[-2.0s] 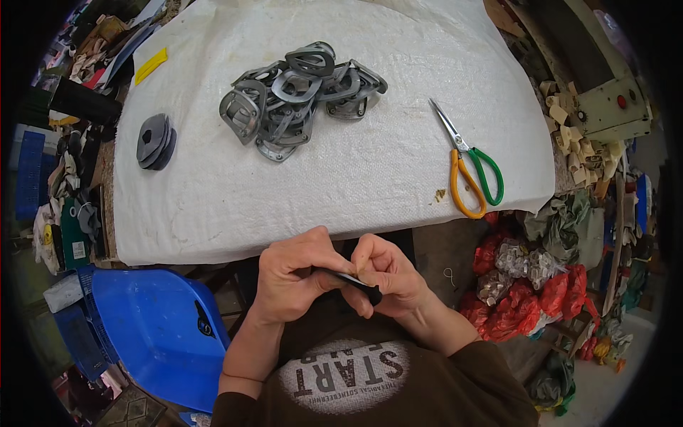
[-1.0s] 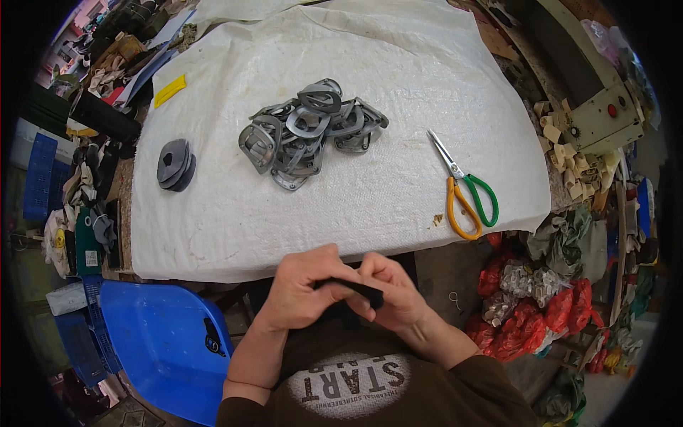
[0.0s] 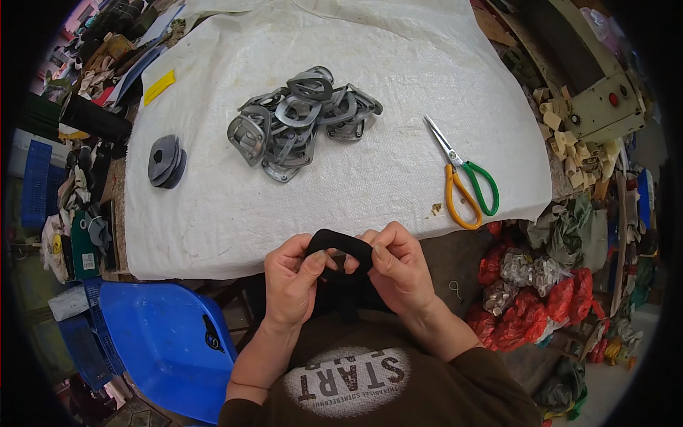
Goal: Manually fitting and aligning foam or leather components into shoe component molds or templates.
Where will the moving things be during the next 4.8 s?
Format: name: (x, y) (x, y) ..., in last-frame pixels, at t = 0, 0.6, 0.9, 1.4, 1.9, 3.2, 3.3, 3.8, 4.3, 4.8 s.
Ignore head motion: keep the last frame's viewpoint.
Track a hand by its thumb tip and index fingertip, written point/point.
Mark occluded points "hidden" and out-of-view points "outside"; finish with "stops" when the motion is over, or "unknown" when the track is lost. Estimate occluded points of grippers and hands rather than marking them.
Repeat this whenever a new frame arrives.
metal buckle wrapped in black fabric: (340, 254) (344, 265) (335, 254) (344, 272) (339, 262) (341, 266) (337, 261) (341, 248) (341, 256) (341, 255)
left hand: (323, 253)/(330, 247) (330, 265)/(339, 258) (325, 256)/(332, 250) (339, 272)/(341, 265) (337, 264)/(338, 255) (350, 270)/(348, 261) (349, 266)/(347, 258) (327, 252)/(324, 247) (332, 257)/(324, 255) (334, 256)/(323, 256)
right hand: (379, 251)/(372, 256) (378, 267)/(371, 266) (368, 259)/(364, 262) (373, 266)/(367, 272) (370, 258)/(367, 268) (370, 253)/(359, 250) (370, 260)/(357, 240) (371, 261)/(364, 246) (372, 258)/(368, 257) (378, 249)/(371, 246)

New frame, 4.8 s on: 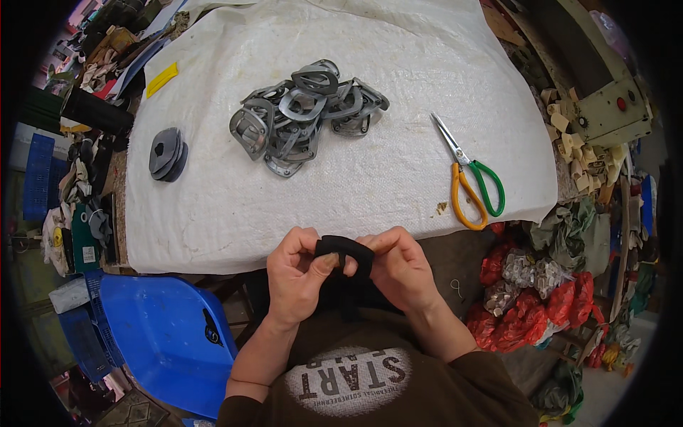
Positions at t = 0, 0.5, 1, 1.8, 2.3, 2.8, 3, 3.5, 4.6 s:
metal buckle wrapped in black fabric: (344, 254) (345, 258) (343, 256) (343, 274) (335, 268) (332, 262) (341, 255) (342, 254) (332, 256)
left hand: (336, 254)/(324, 254) (340, 259)/(326, 259) (339, 259)/(326, 260) (349, 274)/(332, 266) (348, 271)/(333, 265) (343, 267)/(331, 262) (347, 262)/(334, 253) (334, 250)/(332, 248) (331, 258)/(335, 263)
right hand: (382, 248)/(374, 245) (380, 254)/(368, 261) (375, 253)/(364, 251) (372, 261)/(365, 267) (367, 266)/(359, 269) (368, 253)/(354, 231) (352, 265)/(351, 249) (364, 263)/(362, 231) (379, 244)/(371, 241)

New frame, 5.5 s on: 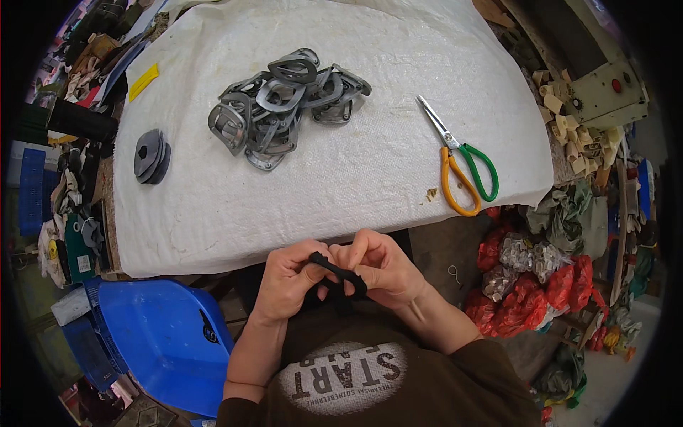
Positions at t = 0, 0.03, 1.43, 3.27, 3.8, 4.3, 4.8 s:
metal buckle wrapped in black fabric: (338, 274) (338, 275) (331, 259) (345, 257) (341, 263) (338, 246) (328, 252)
left hand: (322, 265)/(331, 268) (323, 268)/(331, 271) (320, 257)/(325, 260) (335, 262)/(339, 245) (337, 265)/(331, 254) (337, 281)/(340, 265) (304, 248)/(330, 257)
right hand: (364, 271)/(358, 272) (362, 271)/(356, 272) (369, 257)/(360, 256) (367, 264)/(358, 253) (369, 264)/(359, 251) (364, 233)/(348, 217) (360, 235)/(343, 219)

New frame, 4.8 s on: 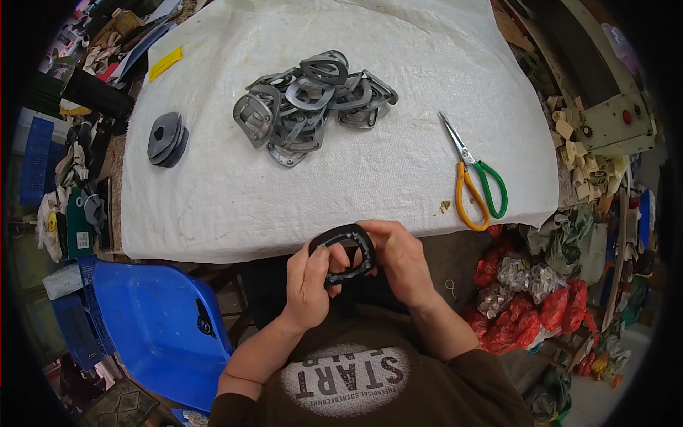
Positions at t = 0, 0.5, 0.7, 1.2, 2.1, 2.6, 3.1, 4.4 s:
metal buckle wrapped in black fabric: (343, 253) (347, 261) (350, 268) (353, 268) (359, 256) (352, 256) (347, 250) (211, 279)
left hand: (320, 247)/(343, 258) (349, 247)/(351, 266) (353, 253)/(356, 271) (346, 250)/(352, 267) (348, 240)/(351, 257) (333, 231)/(339, 252) (316, 232)/(333, 247) (185, 275)/(201, 281)
right hand: (376, 239)/(360, 221) (366, 245)/(363, 252) (362, 249)/(359, 259) (364, 247)/(362, 256) (377, 241)/(362, 250) (362, 254)/(353, 228) (346, 273)/(354, 222) (189, 165)/(180, 149)

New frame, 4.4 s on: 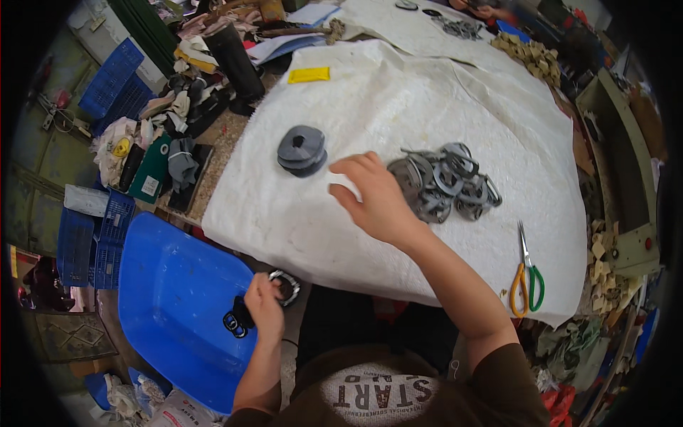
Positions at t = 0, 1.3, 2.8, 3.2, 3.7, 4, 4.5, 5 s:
metal buckle wrapped in black fabric: (282, 288) (248, 308) stops
black fabric cover piece with center hole: (300, 144) (429, 245) (444, 273) (445, 275) (449, 277) (449, 276) (425, 280) (424, 271)
left hand: (263, 276)/(275, 287) (330, 269)/(333, 261) (419, 295)/(439, 267) (419, 295)/(440, 267) (426, 295)/(445, 269) (430, 296)/(448, 272) (408, 265)/(412, 278) (409, 256)/(415, 270)
right hand: (338, 190)/(336, 173) (436, 267)/(430, 252) (436, 292)/(438, 288) (437, 294)/(436, 293) (441, 294)/(440, 294) (441, 294)/(440, 293) (510, 326)/(506, 326) (488, 336)/(493, 331)

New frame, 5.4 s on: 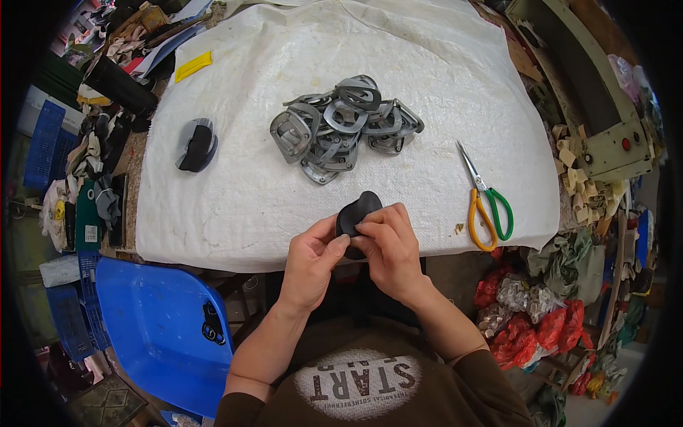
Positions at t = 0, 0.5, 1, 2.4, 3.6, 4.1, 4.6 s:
left hand: (343, 232)/(353, 216) (357, 239)/(357, 222) (352, 238)/(353, 234) (353, 243)/(351, 244) (352, 248)/(343, 255) (350, 251)/(347, 252) (353, 250)/(352, 245)
right hand: (358, 241)/(363, 230) (372, 234)/(372, 227) (367, 243)/(372, 232) (375, 242)/(371, 236) (368, 250)/(369, 239) stops

